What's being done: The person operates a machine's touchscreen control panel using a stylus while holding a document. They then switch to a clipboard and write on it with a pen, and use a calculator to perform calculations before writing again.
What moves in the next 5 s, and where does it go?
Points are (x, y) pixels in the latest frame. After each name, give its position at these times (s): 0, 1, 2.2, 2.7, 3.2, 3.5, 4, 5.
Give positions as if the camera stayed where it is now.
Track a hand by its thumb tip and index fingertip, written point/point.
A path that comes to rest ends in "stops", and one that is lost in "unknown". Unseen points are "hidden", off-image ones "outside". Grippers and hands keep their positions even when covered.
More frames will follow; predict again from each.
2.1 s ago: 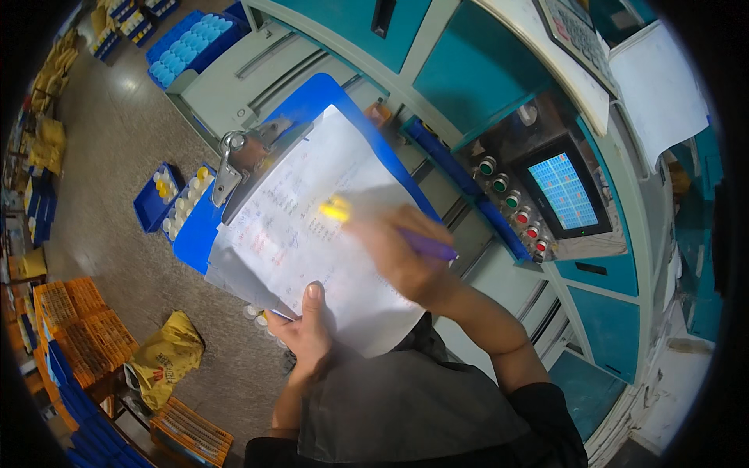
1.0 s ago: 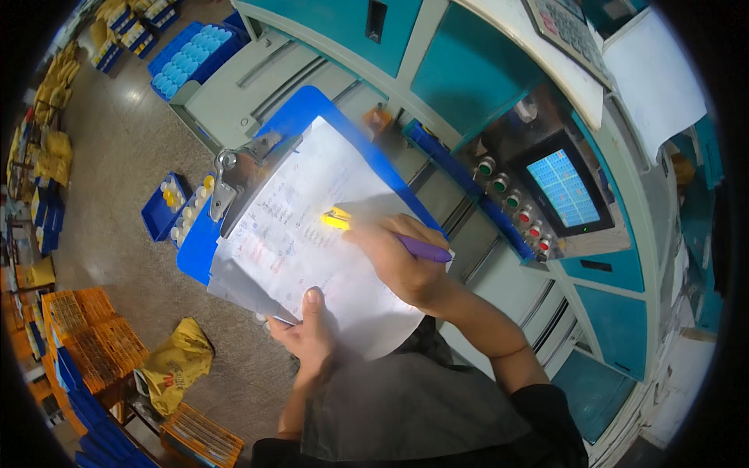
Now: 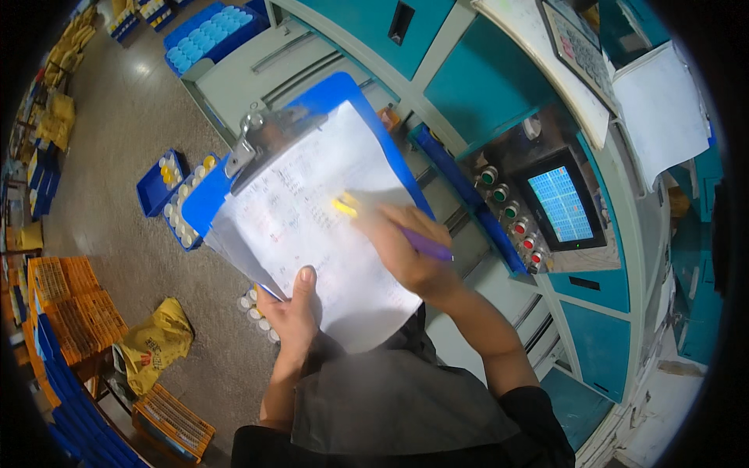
blue clipboard with handwritten sheets: (318, 213) (329, 214) (327, 210) (327, 211) (333, 212) (329, 226) (318, 233) (304, 235)
purple and yellow pen: (394, 229) (413, 201) (415, 203) (420, 202) (630, 111) (600, 41) (627, 49) (458, 220)
beige desktop calculator: (580, 56) (580, 56) (580, 56) (580, 56) (580, 56) (579, 52) (548, 73) (366, 188)
left hand: (305, 270)/(279, 249) (309, 265)/(284, 241) (310, 267)/(284, 243) (309, 267)/(284, 245) (279, 257)/(266, 238) (295, 265)/(271, 237) (286, 274)/(258, 246) (276, 282)/(249, 262)
right hand: (368, 231)/(361, 214) (345, 192)/(368, 196) (347, 190)/(373, 194) (355, 190)/(378, 193) (628, 81)/(632, 81) (594, 34)/(600, 36) (597, 25)/(606, 27) (417, 222)/(442, 189)

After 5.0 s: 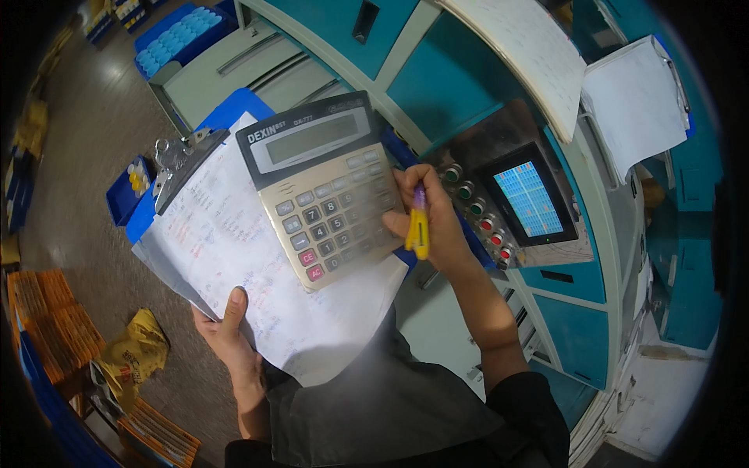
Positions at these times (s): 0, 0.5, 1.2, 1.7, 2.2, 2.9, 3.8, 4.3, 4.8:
blue clipboard with handwritten sheets: (263, 240) (255, 235) (259, 237) (267, 236) (296, 226) (291, 223) stops
purple and yellow pen: (419, 220) (382, 200) (433, 237) (449, 221) (646, 158) (372, 176) (369, 175) (375, 178) (395, 193)
beige desktop calculator: (324, 190) (321, 188) (320, 185) (331, 184) (562, 35) (550, 41) stops
left hand: (237, 290)/(211, 270) (241, 291)/(211, 274) (241, 291)/(215, 273) (241, 289)/(215, 269) (254, 274)/(234, 250) (272, 275)/(245, 246) stops
right hand: (375, 223)/(401, 189) (347, 200)/(387, 169) (391, 230)/(420, 205) (410, 206)/(432, 201) (613, 106)/(614, 109) (308, 164)/(331, 170) (309, 165)/(330, 170) (311, 171)/(332, 174) (358, 162)/(370, 139)

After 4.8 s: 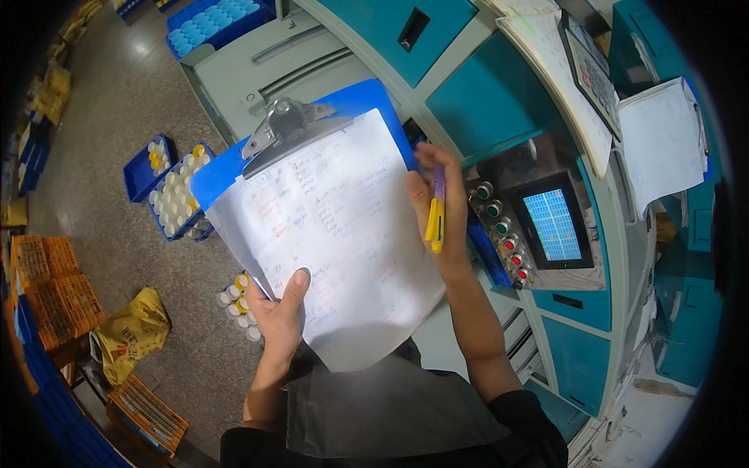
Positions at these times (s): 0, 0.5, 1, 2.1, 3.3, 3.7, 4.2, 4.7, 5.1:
blue clipboard with handwritten sheets: (328, 222) (327, 233) (330, 236) (330, 233) (329, 231) (327, 235) (339, 235) (608, 248) (674, 270)
purple and yellow pen: (438, 207) (442, 225) (439, 239) (429, 242) (423, 243) (426, 244) (426, 246) (625, 337) (673, 328)
left hand: (302, 275)/(278, 245) (278, 274)/(259, 249) (230, 261)/(202, 242) outside outside unknown
right hand: (407, 173)/(418, 151) (395, 207)/(413, 177) (398, 216)/(421, 187) (393, 217)/(415, 190) (388, 218)/(418, 192) (390, 217)/(415, 193) (397, 222)/(426, 199) (636, 299)/(647, 303) (684, 303)/(684, 321)

